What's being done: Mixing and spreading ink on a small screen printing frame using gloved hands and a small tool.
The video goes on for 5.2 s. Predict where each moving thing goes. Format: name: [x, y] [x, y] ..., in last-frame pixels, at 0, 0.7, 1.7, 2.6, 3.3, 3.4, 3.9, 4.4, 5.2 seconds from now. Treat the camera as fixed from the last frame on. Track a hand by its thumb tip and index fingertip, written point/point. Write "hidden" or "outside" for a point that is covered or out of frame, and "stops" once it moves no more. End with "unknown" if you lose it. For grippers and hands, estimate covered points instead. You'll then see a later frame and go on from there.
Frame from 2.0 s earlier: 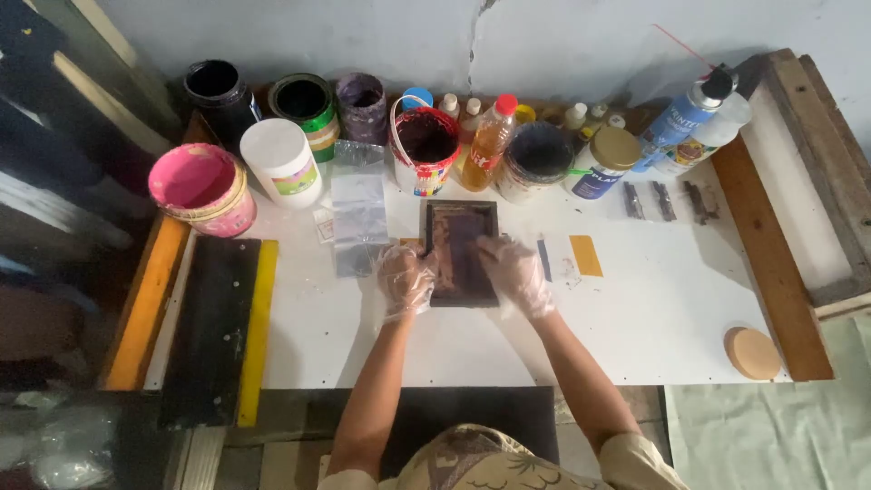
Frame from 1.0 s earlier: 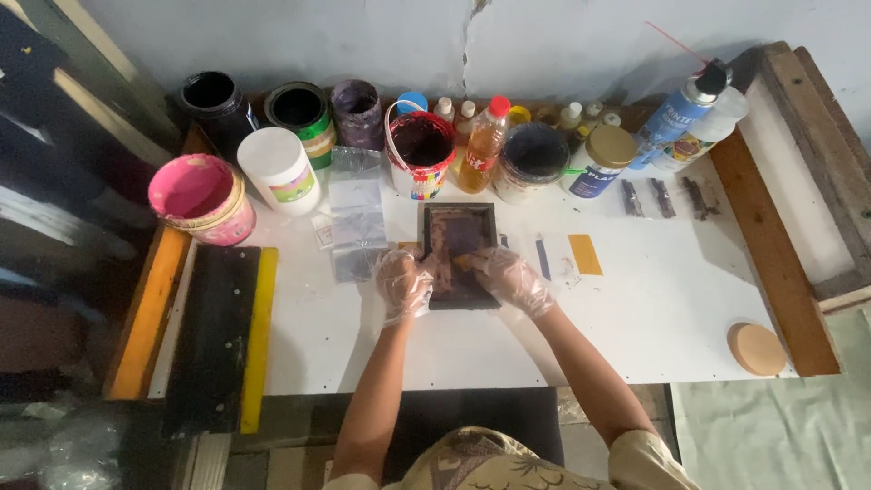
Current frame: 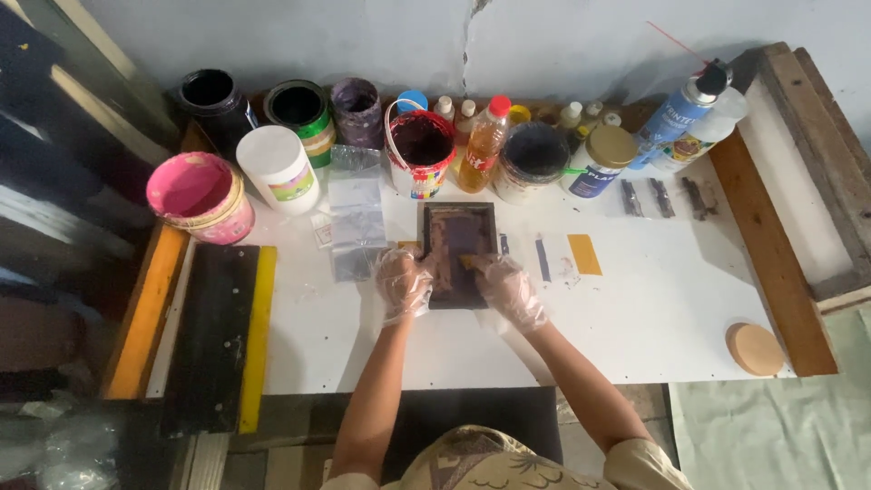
small wooden screen printing frame: [459, 255] [459, 255] [461, 254] [460, 252] [457, 244] [456, 243] [446, 247] [395, 269] [435, 269]
small yellow squeegee: [470, 261] [470, 291] [471, 292] [471, 292] [468, 289] [467, 286] [454, 292] [408, 320] [443, 317]
left hand: [420, 271]/[407, 258] [431, 257]/[417, 257] [440, 257]/[417, 258] [429, 252]/[418, 257] [426, 250]/[417, 255] [423, 249]/[415, 254] [410, 248]/[403, 255] [357, 277]/[349, 287] [398, 271]/[390, 278]
right hand: [470, 275]/[475, 265] [469, 299]/[472, 295] [558, 253]/[560, 248] [556, 259]/[557, 259] [557, 259]/[558, 260] [559, 258]/[560, 260] [557, 258]/[559, 259] [562, 254]/[562, 262] [571, 245]/[580, 239]

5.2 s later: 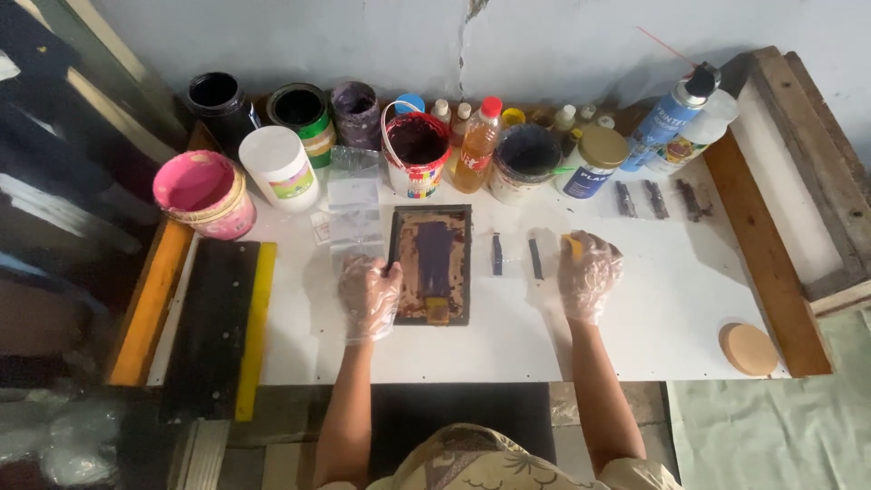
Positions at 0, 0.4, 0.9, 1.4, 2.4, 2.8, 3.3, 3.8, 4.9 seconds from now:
small wooden screen printing frame: [430, 264] [451, 250] stops
small yellow squeegee: [437, 310] [459, 290] [458, 291] [464, 257] [456, 268] [465, 270] [461, 278] [464, 272] [465, 238]
left hand: [395, 265]/[386, 272] [419, 251]/[410, 256] [421, 254]/[411, 257] [423, 252]/[411, 261] [408, 248]/[412, 261] [418, 249]/[415, 261] stops
right hand: [563, 242]/[573, 236] [497, 268]/[500, 258] [456, 304]/[457, 286] [459, 257]/[463, 249] [453, 281]/[453, 270] [466, 268]/[464, 262] [455, 268]/[453, 263] [457, 263]/[457, 259] [455, 241]/[479, 236]

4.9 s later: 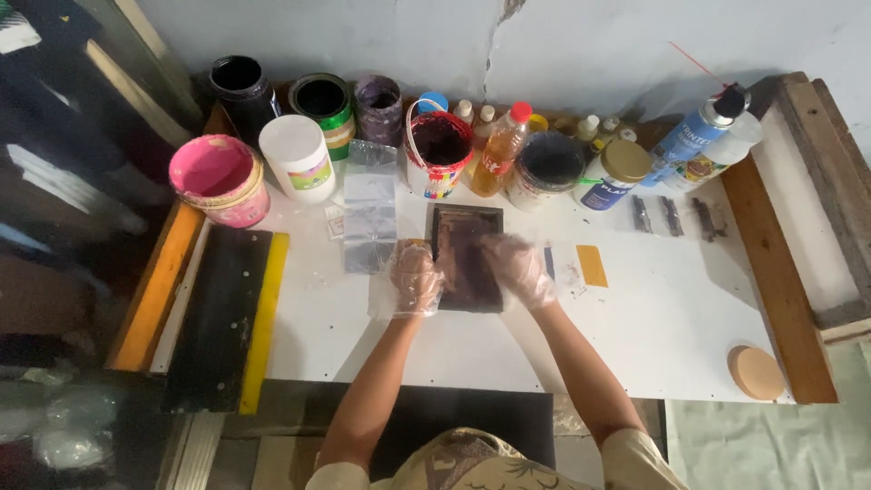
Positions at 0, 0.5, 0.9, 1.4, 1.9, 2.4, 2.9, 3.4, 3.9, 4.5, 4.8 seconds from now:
small wooden screen printing frame: [467, 257] [466, 259] [467, 258] [469, 259] [468, 259] [468, 257] [467, 256] [468, 255] [465, 249] [455, 243] [436, 252]
small yellow squeegee: [479, 242] [474, 257] [465, 242] [469, 252] [468, 284] [473, 296] [476, 294] [476, 294] [473, 291] [464, 289] [442, 301]
left hand: [428, 246]/[428, 262] [427, 245]/[429, 259] [423, 248]/[430, 262] [417, 250]/[422, 263] [434, 244]/[429, 260] [434, 246]/[430, 258] [439, 253]/[427, 260] [440, 253]/[431, 257] [436, 250]/[425, 256] [424, 246]/[416, 254] [399, 252]/[394, 259]
right hand: [469, 244]/[493, 241] [474, 254]/[476, 243] [470, 261]/[470, 253] [471, 266]/[472, 256] [474, 307]/[472, 293] [483, 304]/[482, 302] [519, 273]/[520, 265] [571, 269]/[574, 268] [569, 271]/[574, 279] [569, 268]/[579, 270] [568, 267]/[574, 272]

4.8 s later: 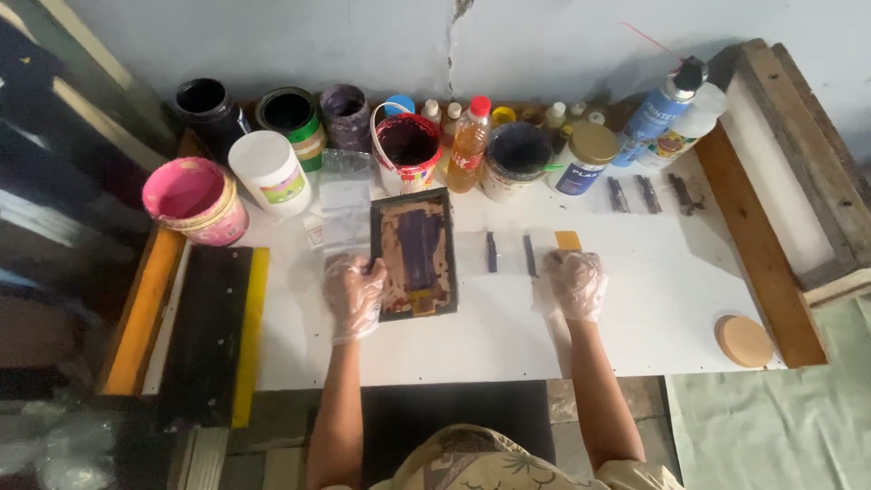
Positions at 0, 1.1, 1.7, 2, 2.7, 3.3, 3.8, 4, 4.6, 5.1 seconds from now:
small wooden screen printing frame: [414, 255] [279, 315] [276, 323] [269, 315] stops
small yellow squeegee: [422, 302] [286, 367] [274, 374] stops
clear plastic strip with dark printed stripes: [491, 252] [476, 268] [479, 264] [485, 260] [493, 248] [491, 243] [490, 244] [492, 243] [517, 239] [623, 241]
left hand: [373, 258]/[370, 265] [226, 335]/[214, 344] [223, 342]/[199, 343] [195, 325]/[161, 325] [427, 245]/[415, 231] [425, 250]/[411, 248] [420, 247]/[414, 248] [423, 242]/[418, 242] [446, 242]/[442, 239] [559, 239]/[558, 239]
right hand: [545, 257]/[552, 261] [566, 256]/[566, 248] [567, 255]/[565, 248] [574, 258]/[571, 252] [555, 245]/[559, 247] [548, 242]/[556, 246] [553, 238]/[556, 244] [559, 236]/[560, 242] [590, 232]/[585, 242] [695, 242]/[688, 250]

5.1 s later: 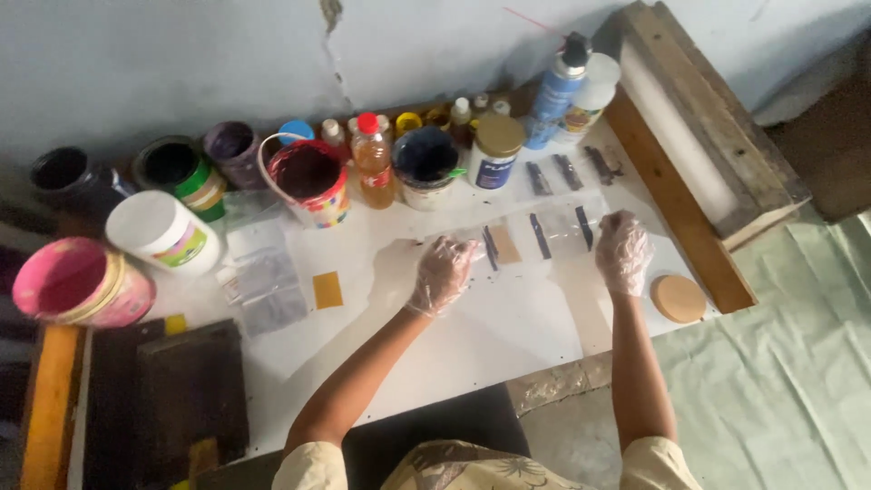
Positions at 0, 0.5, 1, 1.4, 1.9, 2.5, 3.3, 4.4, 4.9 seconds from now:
clear plastic strip with dark printed stripes: [539, 235] [572, 185] [569, 172] stops
left hand: [474, 249]/[472, 249] [527, 193]/[524, 192] [529, 169]/[521, 181] [524, 172]/[518, 183] [524, 178]/[518, 186] [511, 193]/[499, 197] [356, 253]/[362, 251] [353, 249]/[347, 246] [343, 249]/[340, 245]
right hand: [607, 222]/[603, 231] [639, 169]/[643, 173] [641, 142]/[643, 149] [630, 153]/[634, 155] [633, 150]/[633, 157] [657, 146]/[657, 141] [402, 248]/[401, 272] [374, 277]/[373, 268] [388, 263]/[381, 264]

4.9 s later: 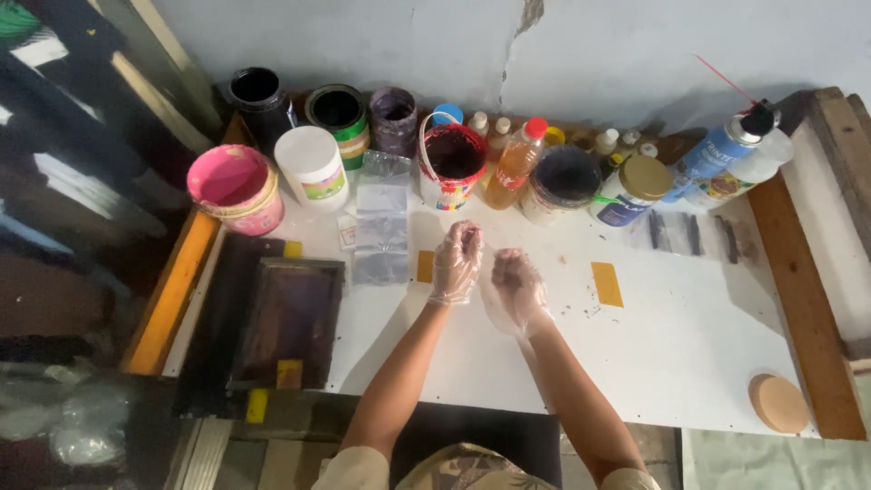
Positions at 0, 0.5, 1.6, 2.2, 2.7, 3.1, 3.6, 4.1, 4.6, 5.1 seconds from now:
left hand: [479, 232]/[477, 228] [426, 225]/[423, 221] [398, 279]/[399, 271] [393, 268]/[395, 262] [389, 262]/[389, 262] [379, 255]/[376, 251] [389, 267]/[389, 265] [385, 262]/[385, 261] [384, 257]/[377, 250] [382, 257]/[383, 251]
right hand: [511, 260]/[505, 259] [504, 263]/[489, 261] [407, 269]/[406, 260] [416, 265]/[416, 258] [412, 266]/[409, 258] [410, 262]/[408, 255] [420, 256]/[420, 251] [421, 255]/[420, 251] [413, 262]/[411, 256] [407, 264]/[404, 257]

